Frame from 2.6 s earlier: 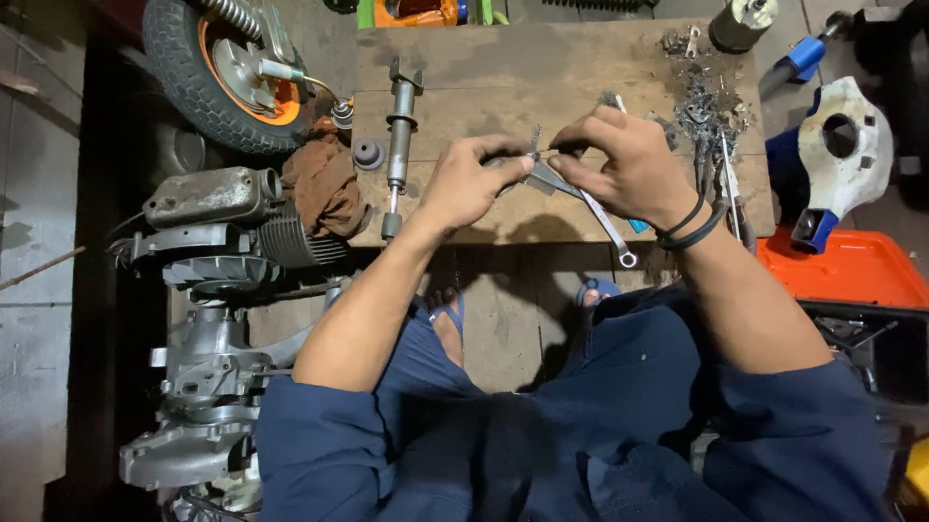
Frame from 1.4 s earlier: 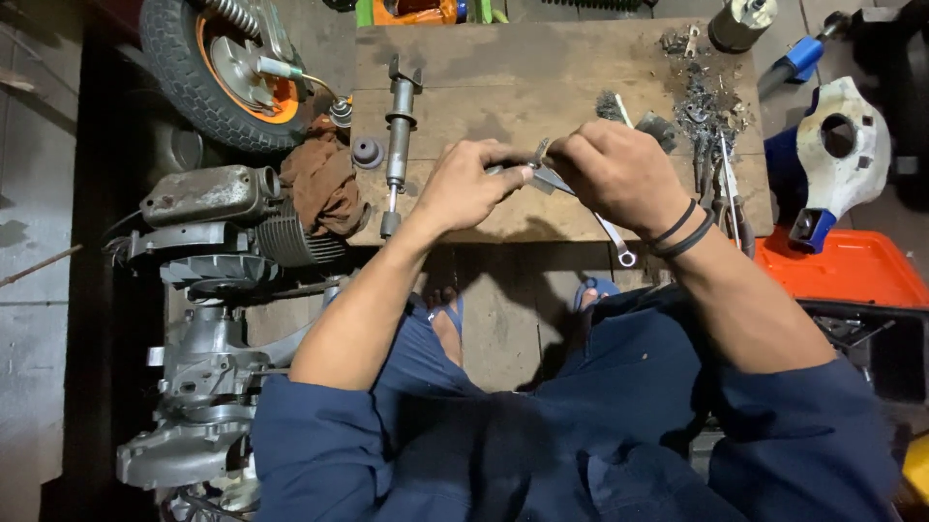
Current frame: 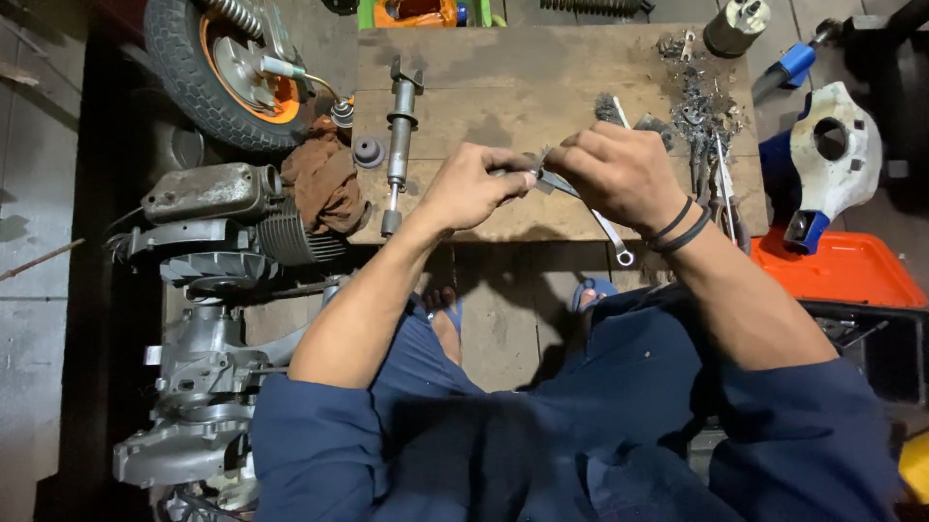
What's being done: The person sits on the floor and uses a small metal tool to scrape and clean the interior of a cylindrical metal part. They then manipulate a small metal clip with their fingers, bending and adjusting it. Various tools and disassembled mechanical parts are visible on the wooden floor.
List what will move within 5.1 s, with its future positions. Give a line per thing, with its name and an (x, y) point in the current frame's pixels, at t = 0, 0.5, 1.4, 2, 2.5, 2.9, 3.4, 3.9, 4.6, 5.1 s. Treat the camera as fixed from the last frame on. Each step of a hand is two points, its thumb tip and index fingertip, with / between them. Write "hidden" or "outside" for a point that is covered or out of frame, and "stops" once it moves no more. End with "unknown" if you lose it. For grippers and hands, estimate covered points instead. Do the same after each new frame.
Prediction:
small thin metal clip: (540, 162) (538, 150) (541, 147) (540, 163) (534, 145) (536, 146) (539, 160) (550, 153) (529, 159) (531, 156)
left hand: (529, 184)/(536, 180) (527, 172)/(532, 161) (519, 169)/(522, 161) (527, 185)/(534, 175) (516, 166)/(521, 152) (524, 170)/(527, 156) (523, 179)/(529, 163) (533, 172)/(529, 165) (517, 176)/(521, 169) (518, 175)/(519, 170)
right hand: (558, 155)/(554, 157) (568, 143)/(573, 119) (551, 151)/(554, 163) (563, 154)/(561, 152) (555, 143)/(556, 146) (547, 151)/(547, 158) (549, 166)/(549, 174) (557, 158)/(561, 170) (550, 167)/(545, 159) (545, 159)/(545, 149)

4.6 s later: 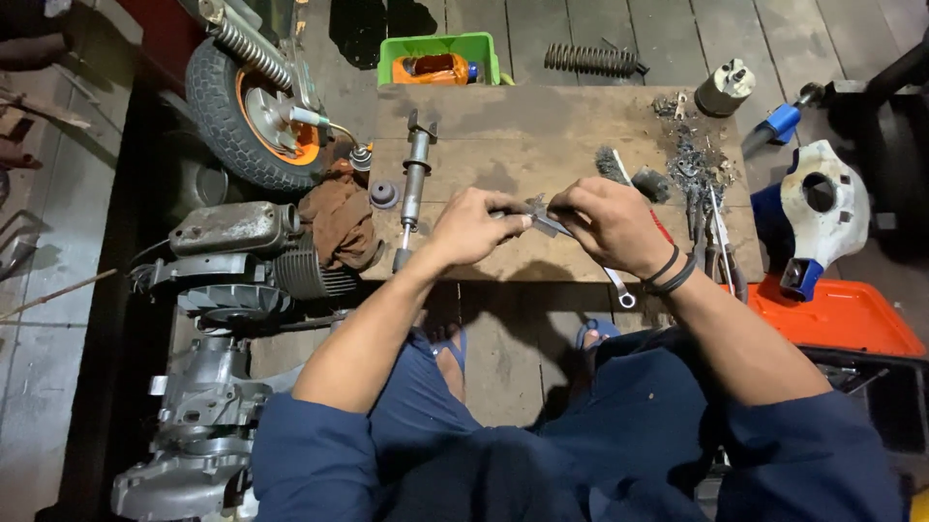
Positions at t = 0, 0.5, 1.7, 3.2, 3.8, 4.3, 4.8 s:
small thin metal clip: (537, 206) (539, 203) (547, 204) (549, 183) stops
left hand: (525, 222)/(529, 215) (526, 221)/(527, 216) (547, 223)/(543, 209) (554, 202)/(546, 193) stops
right hand: (556, 214)/(551, 206) (552, 206)/(552, 197) (556, 190)/(554, 191) (561, 186)/(559, 184) (564, 178)/(568, 176) stops

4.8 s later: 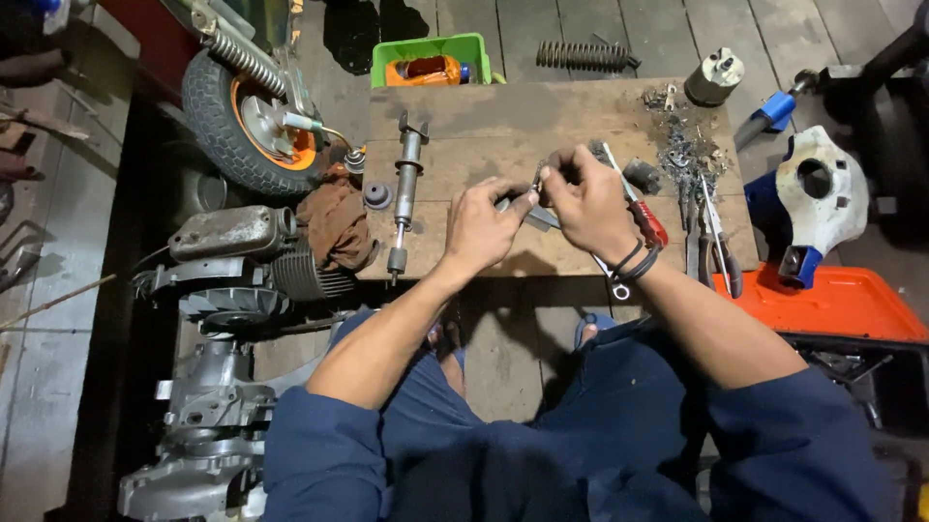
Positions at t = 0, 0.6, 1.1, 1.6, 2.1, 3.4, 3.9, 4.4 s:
small cylindrical metal part: (507, 200) (496, 191) (486, 183) stops
small thin metal clip: (537, 178) (527, 159) (538, 160) (522, 174) stops
left hand: (533, 198)/(531, 188) (526, 182)/(526, 179) (521, 165)/(516, 161) (518, 169)/(509, 165) (521, 176)/(510, 171) (511, 167)/(507, 165) (519, 171)/(509, 166) (518, 185)/(515, 162)
right hand: (548, 170)/(551, 171) (550, 164)/(550, 155) (537, 165)/(540, 165) (526, 184)/(530, 181) (532, 187)/(524, 180) (529, 181)/(536, 168) (540, 173)/(539, 165) (532, 181)/(538, 170)

